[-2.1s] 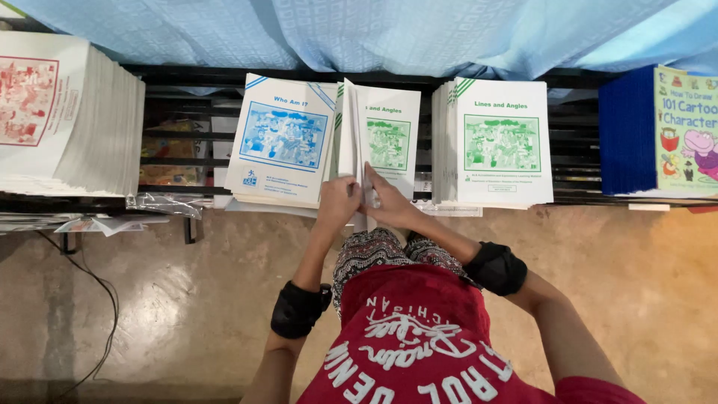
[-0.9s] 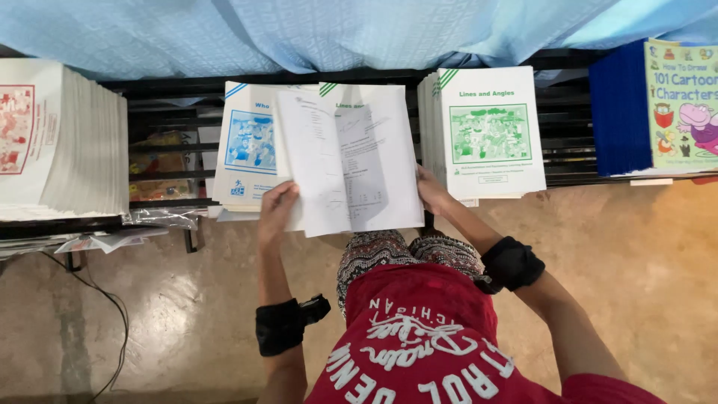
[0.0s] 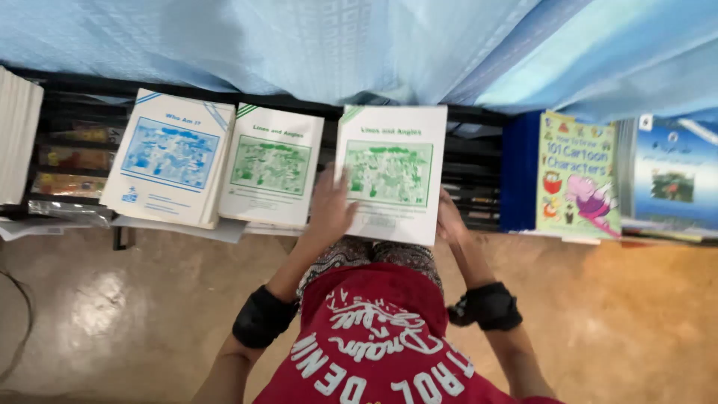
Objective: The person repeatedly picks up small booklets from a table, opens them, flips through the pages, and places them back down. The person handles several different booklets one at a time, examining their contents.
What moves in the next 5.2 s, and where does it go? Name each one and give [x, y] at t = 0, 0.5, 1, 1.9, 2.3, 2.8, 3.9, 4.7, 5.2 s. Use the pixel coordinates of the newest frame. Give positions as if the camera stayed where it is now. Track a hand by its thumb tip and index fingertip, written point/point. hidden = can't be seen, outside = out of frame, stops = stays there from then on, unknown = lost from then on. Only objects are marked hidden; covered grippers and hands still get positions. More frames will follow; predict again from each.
green Lines and Angles booklet: [388, 175] [390, 180] [381, 176] [382, 173] [371, 170] stops
green Lines and Angles booklet: [270, 166] [270, 166] [270, 166] [270, 166] [270, 166] [252, 169] [214, 185] stops
left hand: [360, 205]/[350, 170] [354, 228]/[330, 195] [338, 236]/[322, 200] [309, 201]/[289, 184] [301, 197]/[275, 178] [257, 212]/[257, 203] [256, 199]/[258, 187] [241, 195]/[243, 196] [215, 193]/[220, 197]
right hand: [429, 189]/[419, 182] [416, 197]/[423, 174] [413, 190]/[422, 165] [421, 187]/[422, 176] [431, 188]/[439, 168] [308, 215]/[298, 198] [242, 195]/[247, 188] [243, 195]/[255, 180] [256, 192]/[257, 187]

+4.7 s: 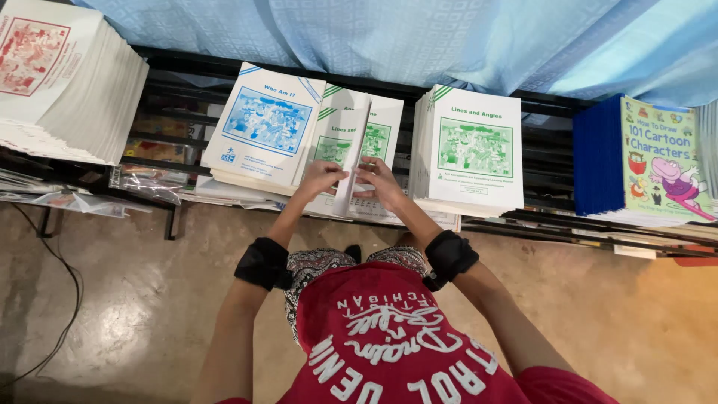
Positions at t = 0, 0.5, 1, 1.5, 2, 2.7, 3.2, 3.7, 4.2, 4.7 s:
green Lines and Angles booklet: [346, 153] [342, 155] [336, 140] [371, 142] [373, 150] [394, 136] [376, 129] [408, 151] [471, 161] [480, 157]
left hand: [346, 173]/[344, 176] [329, 166]/[330, 171] [261, 152]/[273, 145] [323, 156]/[323, 162] [330, 165]/[328, 174] [404, 190]/[391, 138] [267, 127]/[268, 132] [369, 174]/[354, 142] [425, 188]/[417, 168] [433, 184]/[424, 159]
right hand: [356, 169]/[360, 160] [358, 171]/[353, 170] [403, 182]/[402, 169] [409, 174]/[405, 164] [404, 178]/[404, 163] [407, 179]/[407, 160] [446, 179]/[448, 167] [446, 181]/[441, 173] [493, 186]/[499, 174] [506, 188]/[515, 162]

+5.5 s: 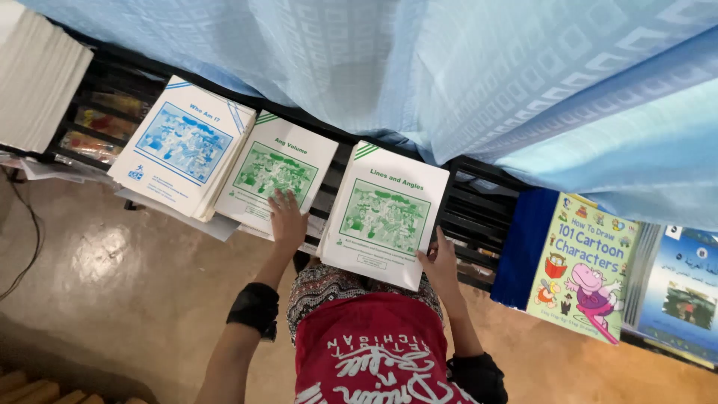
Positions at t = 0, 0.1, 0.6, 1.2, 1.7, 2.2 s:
green Ang Volume booklet: [276, 175] [276, 175] [282, 176] [255, 189] stops
left hand: [306, 215]/[286, 190] [307, 214]/[287, 189] [246, 203]/[245, 197] [161, 204]/[160, 187] [252, 206]/[254, 204] [241, 199]/[241, 199]
right hand: [417, 252]/[438, 225] [421, 253]/[443, 228] [351, 241]/[354, 220] [304, 226]/[329, 200] [253, 217]/[264, 197] [245, 213]/[266, 189]

